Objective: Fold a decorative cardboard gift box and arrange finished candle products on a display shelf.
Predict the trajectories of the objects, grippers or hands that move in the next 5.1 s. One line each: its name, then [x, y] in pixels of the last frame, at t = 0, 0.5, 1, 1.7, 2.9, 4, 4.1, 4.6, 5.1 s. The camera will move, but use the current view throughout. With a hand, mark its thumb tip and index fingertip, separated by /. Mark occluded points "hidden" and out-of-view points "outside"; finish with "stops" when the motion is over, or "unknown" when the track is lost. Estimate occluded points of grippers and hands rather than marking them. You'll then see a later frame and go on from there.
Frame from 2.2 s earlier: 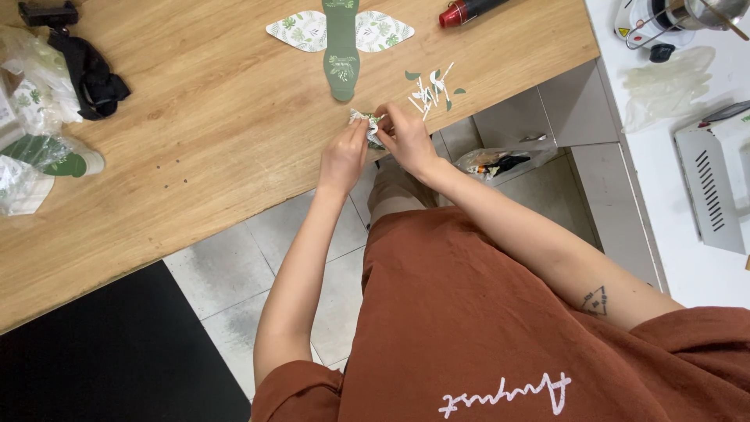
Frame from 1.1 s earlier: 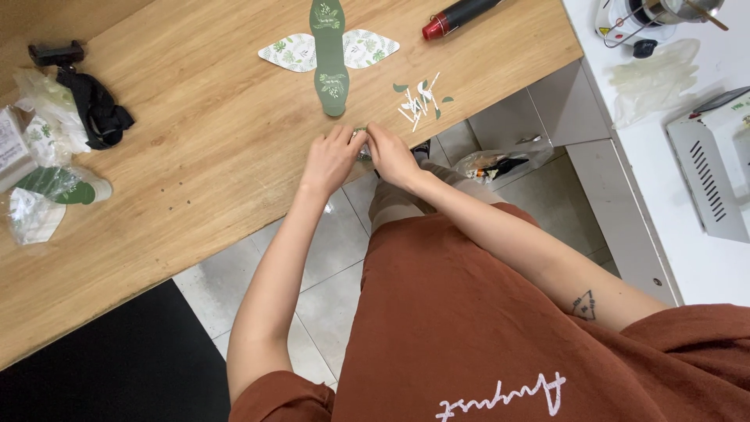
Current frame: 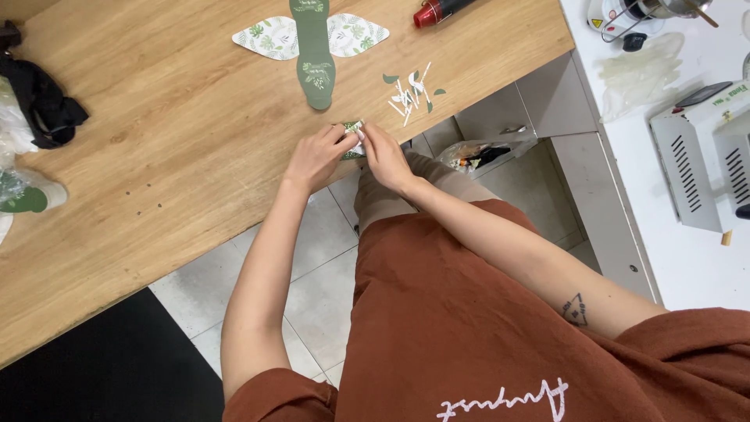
green and white leaf-patterned gift box: [353, 140] [349, 137] [352, 139] [374, 154] outside outside outside outside outside
left hand: [340, 148]/[354, 139] [339, 147]/[349, 140] [339, 139]/[349, 137] [365, 127]/[363, 126] outside outside outside outside outside
right hand: [362, 134]/[365, 136] [361, 135]/[364, 135] [364, 137]/[365, 135] [380, 126]/[385, 128] outside outside outside outside outside

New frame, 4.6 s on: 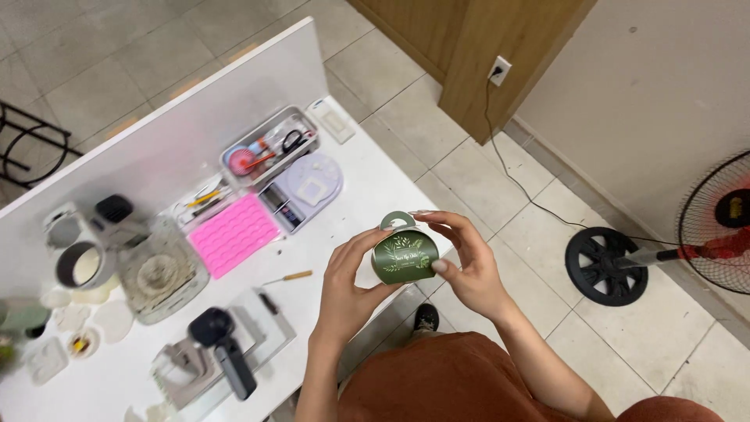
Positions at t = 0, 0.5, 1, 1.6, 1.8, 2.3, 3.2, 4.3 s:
green and white leaf-patterned gift box: [404, 252] [504, 124] [523, 17] outside outside outside outside outside
left hand: [406, 282]/[388, 231] [503, 155]/[482, 109] [521, 42]/[508, 8] outside outside outside outside outside
right hand: [427, 270]/[427, 217] [517, 143]/[525, 96] [546, 0]/outside outside outside outside outside outside

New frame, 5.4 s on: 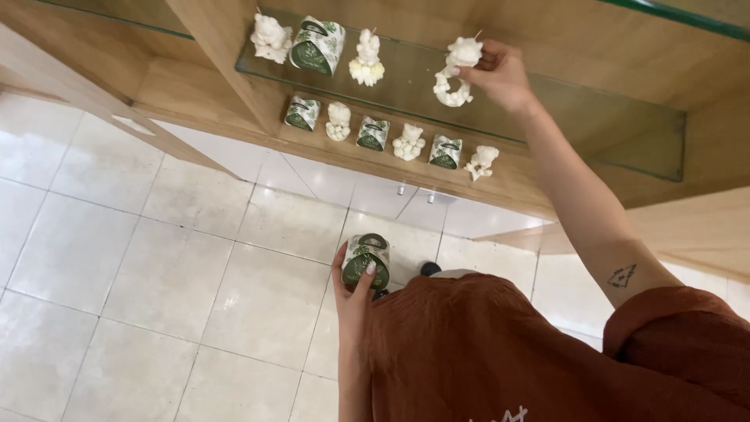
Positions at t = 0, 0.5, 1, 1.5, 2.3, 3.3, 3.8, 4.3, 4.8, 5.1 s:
green and white leaf-patterned gift box: [366, 261] [362, 254] [363, 254] [395, 240] [375, 252] [423, 67] [418, 68] stops
white figurine candle with ring-shaped base: [457, 71] [490, 87] stops
left hand: [371, 266]/[347, 243] [366, 258]/[344, 236] [366, 258]/[353, 242] [397, 248]/[377, 229] [378, 270]/[357, 244] [365, 288]/[355, 267] stops
right hand: [458, 69]/[460, 50] [488, 87]/[491, 65] [531, 75]/[544, 61] [420, 227]/[416, 211] [391, 243]/[388, 237] [444, 46]/[441, 37] [434, 49]/[434, 39] stops

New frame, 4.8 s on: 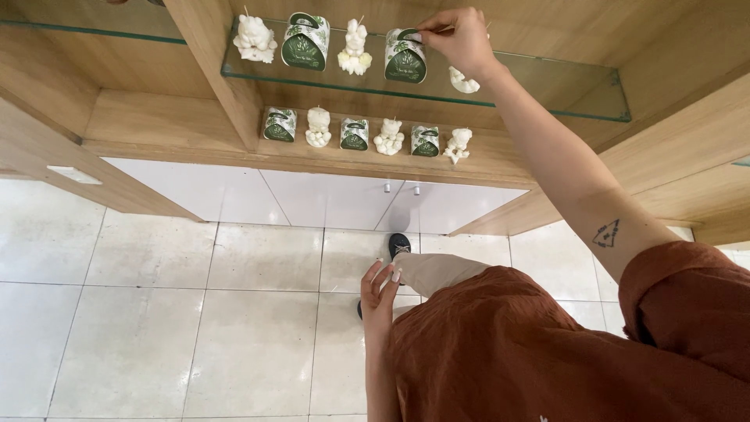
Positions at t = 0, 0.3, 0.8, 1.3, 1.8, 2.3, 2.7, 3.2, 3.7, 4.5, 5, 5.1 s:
white figurine candle with ring-shaped base: [464, 79] [464, 79] [464, 79] [461, 66] [450, 64] [450, 62] stops
left hand: [396, 278]/[379, 263] [397, 277]/[379, 263] [407, 267]/[390, 252] [417, 247]/[400, 236] [416, 246]/[397, 237] [417, 247]/[398, 237] [416, 250]/[398, 239] [415, 258]/[398, 247] [435, 268]/[420, 256] [399, 370]/[394, 351] outside/[298, 421] outside
right hand: [423, 34]/[420, 27] [421, 34]/[419, 23] [487, 45]/[492, 13] [462, 61]/[464, 45] [447, 58]/[451, 42] [446, 56]/[449, 43] [446, 57]/[449, 41] [524, 43]/[524, 30] [590, 157]/[578, 153] [614, 292]/[598, 283] [532, 358]/[517, 345] [526, 371]/[512, 357]

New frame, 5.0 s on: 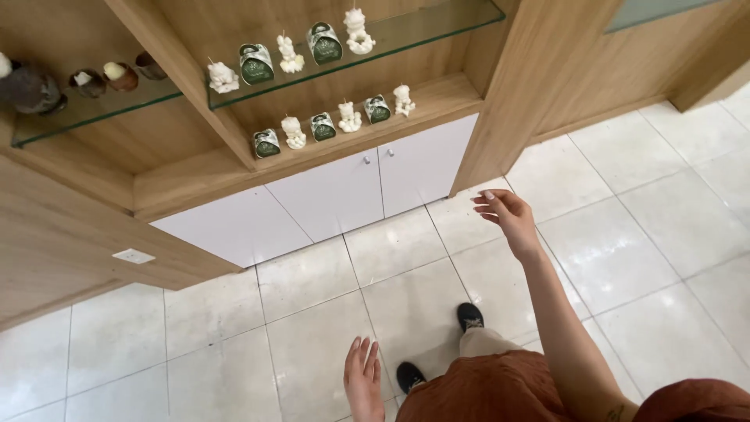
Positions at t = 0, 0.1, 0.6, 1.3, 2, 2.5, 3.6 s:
white figurine candle with ring-shaped base: [357, 32] [357, 32] [357, 32] [357, 32] [357, 32] [352, 29] [432, 90]
left hand: [355, 343]/[358, 335] [346, 353]/[351, 347] [344, 356]/[352, 345] [346, 340]/[352, 333] [437, 179]/[431, 179] [433, 150]/[427, 149] [400, 103]/[397, 93]
right hand: [494, 192]/[484, 193] [491, 201]/[483, 202] [497, 220]/[488, 220] [480, 179]/[473, 178] [383, 29]/outside [355, 28]/[350, 12] [436, 87]/[437, 84]

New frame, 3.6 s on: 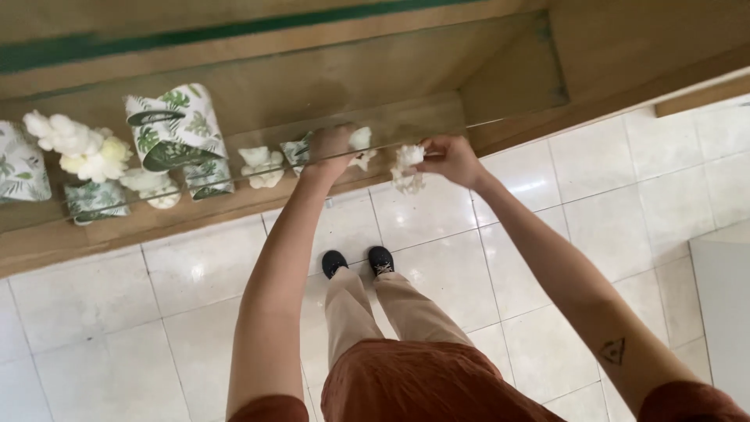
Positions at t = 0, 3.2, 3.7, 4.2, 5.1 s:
white figurine candle with ring-shaped base: [409, 169] [394, 155] stops
right hand: [417, 167]/[418, 157] [423, 186]/[422, 178] [483, 320]/[483, 305] [453, 249]/[452, 228] [379, 154]/[364, 124]

